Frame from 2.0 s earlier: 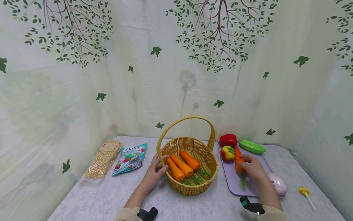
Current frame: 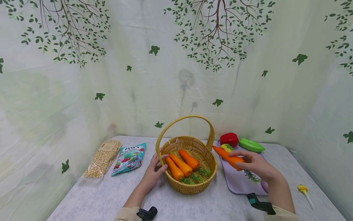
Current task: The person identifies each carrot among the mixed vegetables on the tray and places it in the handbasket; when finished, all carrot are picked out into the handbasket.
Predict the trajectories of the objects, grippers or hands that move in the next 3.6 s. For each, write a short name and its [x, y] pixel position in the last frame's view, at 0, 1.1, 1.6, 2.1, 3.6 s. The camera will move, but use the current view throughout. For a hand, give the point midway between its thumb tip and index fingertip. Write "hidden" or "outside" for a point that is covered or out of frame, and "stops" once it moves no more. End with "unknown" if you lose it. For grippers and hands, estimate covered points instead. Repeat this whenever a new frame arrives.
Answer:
orange carrot with green leaves: [229, 158] [207, 154] [192, 157] [187, 159] [190, 154]
right hand: [226, 159] [204, 157] [192, 161] stops

